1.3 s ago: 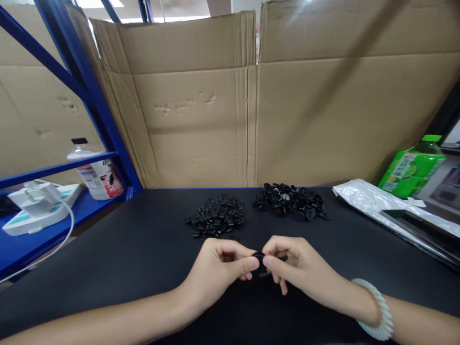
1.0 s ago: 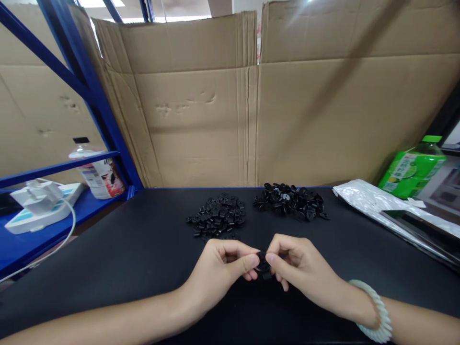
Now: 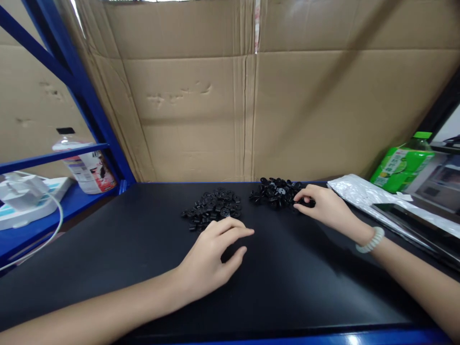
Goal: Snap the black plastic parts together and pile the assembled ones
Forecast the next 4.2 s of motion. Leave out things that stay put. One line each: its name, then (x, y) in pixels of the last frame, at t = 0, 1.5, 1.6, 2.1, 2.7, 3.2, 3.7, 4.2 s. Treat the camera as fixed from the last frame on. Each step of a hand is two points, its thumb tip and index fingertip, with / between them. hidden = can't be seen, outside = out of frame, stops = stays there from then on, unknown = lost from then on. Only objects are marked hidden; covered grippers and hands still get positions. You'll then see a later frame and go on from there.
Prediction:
black plastic snap part: (297, 204) (256, 257) (257, 256) (258, 259) (214, 204) hidden hidden hidden
black plastic snap part: hidden hidden hidden hidden hidden hidden (302, 200) (260, 246)
left hand: (241, 246)/(256, 235) (259, 252)/(253, 250) (258, 252)/(255, 248) (259, 253)/(257, 251) (213, 197)/(217, 195) (241, 244)/(260, 250) (243, 247)/(262, 255) (264, 259)/(262, 247)
right hand: (298, 204)/(296, 203) (255, 252)/(263, 271) (258, 249)/(265, 271) (258, 249)/(273, 271) (264, 233)/(264, 251) (311, 197)/(303, 194) (302, 193)/(299, 197) (262, 248)/(262, 243)

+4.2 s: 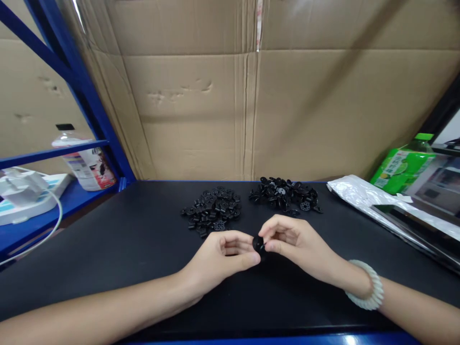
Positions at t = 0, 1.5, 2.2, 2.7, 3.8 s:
black plastic snap part: (259, 245) (242, 224) hidden hidden hidden
black plastic snap part: hidden hidden (297, 208) (292, 213) (257, 257)
left hand: (262, 258)/(261, 246) (238, 223)/(242, 221) (250, 263)/(265, 249) (253, 266)/(266, 255) (257, 252)/(256, 280)
right hand: (261, 247)/(261, 242) (263, 235)/(264, 251) (302, 207)/(300, 206) (292, 216)/(294, 210) (258, 253)/(268, 259)

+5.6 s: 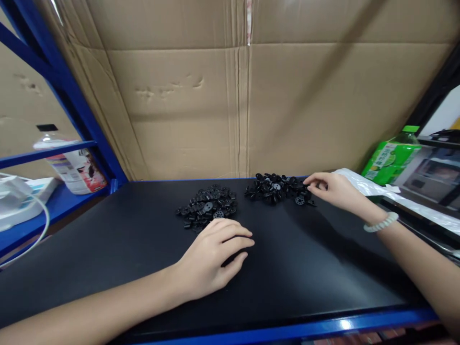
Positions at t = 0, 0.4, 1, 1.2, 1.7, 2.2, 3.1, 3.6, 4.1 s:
black plastic snap part: (300, 199) (301, 197) (254, 239) (253, 248) (254, 253) (212, 203) (212, 217) stops
black plastic snap part: hidden hidden hidden hidden hidden hidden (313, 199) (255, 252) (253, 260)
left hand: (243, 252)/(256, 249) (244, 254)/(258, 250) (252, 245)/(252, 234) (251, 247)/(250, 243) (254, 249)/(253, 247) (212, 196)/(215, 196) (249, 265)/(267, 266) (261, 263)/(259, 243) (256, 258)/(257, 244)
right hand: (309, 186)/(305, 188) (305, 194)/(302, 195) (254, 259)/(262, 250) (255, 246)/(257, 253) (253, 246)/(260, 258) (260, 231)/(259, 246) (316, 191)/(324, 198) (261, 251)/(266, 263) (255, 253)/(267, 265)

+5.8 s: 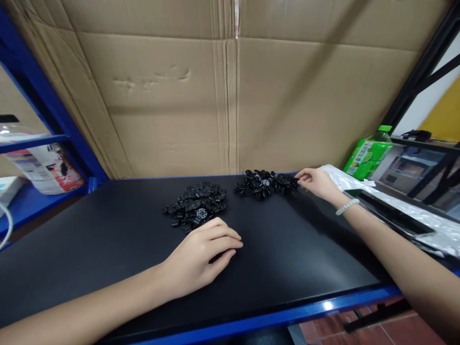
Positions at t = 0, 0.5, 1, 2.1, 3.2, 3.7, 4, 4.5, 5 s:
black plastic snap part: (295, 182) (256, 216) (242, 248) (235, 238) hidden hidden hidden hidden hidden
black plastic snap part: hidden hidden (289, 198) (289, 198) (292, 199) (238, 233) (238, 238) (237, 239) (240, 245)
left hand: (234, 250)/(247, 250) (242, 257)/(245, 220) (240, 241)/(241, 243) (231, 231)/(237, 228) (232, 246)/(246, 247) (237, 232)/(239, 224) (241, 236)/(244, 230) (239, 239)/(234, 230) (242, 244)/(241, 237)
right hand: (300, 181)/(297, 180) (256, 210)/(259, 209) (242, 238)/(243, 246) (244, 234)/(246, 245) (295, 197)/(297, 198) (255, 233)/(252, 236) (252, 236)/(253, 248) (244, 243)/(241, 238) (242, 239)/(250, 253)

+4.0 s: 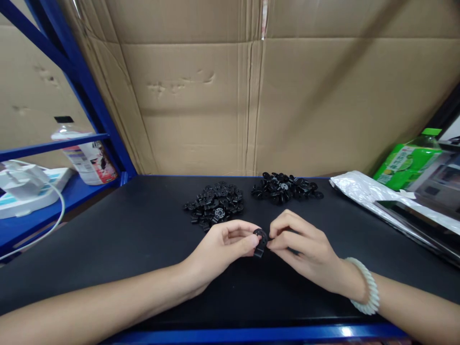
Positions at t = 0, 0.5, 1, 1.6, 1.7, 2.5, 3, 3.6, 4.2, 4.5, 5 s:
black plastic snap part: (260, 241) (260, 242) (263, 249) (261, 252) (261, 252) (221, 197) hidden hidden hidden hidden hidden
black plastic snap part: hidden hidden hidden hidden hidden hidden hidden (283, 198) (264, 237) (264, 242) (257, 242)
left hand: (262, 240)/(264, 233) (259, 242)/(254, 232) (263, 247)/(261, 240) (260, 249)/(260, 244) (261, 249)/(260, 244) (223, 197)/(225, 194) (215, 193)/(220, 189) (254, 253)/(266, 250) (263, 252)/(257, 239) (253, 238)/(250, 239) (270, 254)/(251, 260)
right hand: (273, 241)/(274, 253) (265, 247)/(261, 241) (263, 243)/(270, 258) (262, 247)/(270, 261) (262, 247)/(271, 262) (267, 232)/(263, 238) (276, 217)/(273, 226) (285, 196)/(290, 203) (267, 229)/(272, 232) (265, 239)/(268, 238) (261, 259)/(259, 234)

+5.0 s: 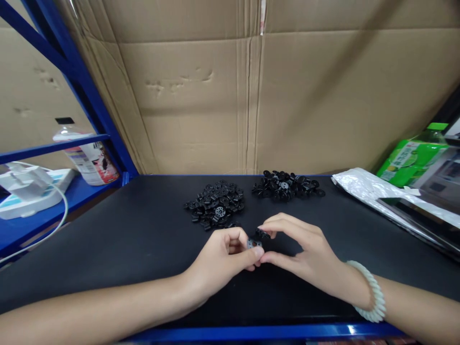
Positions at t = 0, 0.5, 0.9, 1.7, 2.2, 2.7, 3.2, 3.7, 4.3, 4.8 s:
black plastic snap part: (257, 241) (264, 242) (265, 252) (266, 253) (221, 196) hidden hidden hidden hidden hidden
black plastic snap part: hidden hidden hidden hidden hidden hidden hidden (288, 189) (298, 185) (296, 193)
left hand: (271, 253)/(252, 258) (265, 244)/(259, 237) (264, 247)/(258, 250) (264, 245)/(259, 247) (221, 195)/(221, 197) (230, 211)/(236, 209) (257, 263)/(268, 262) (259, 264)/(270, 265) (259, 266)/(270, 268) (257, 260)/(269, 260)
right hand: (262, 258)/(259, 233) (267, 246)/(261, 250) (264, 243)/(265, 261) (265, 242)/(274, 262) (266, 230)/(263, 240) (291, 199)/(290, 200) (288, 195)/(289, 198) (293, 190)/(293, 191) (299, 182)/(305, 186) (296, 185)/(301, 188)

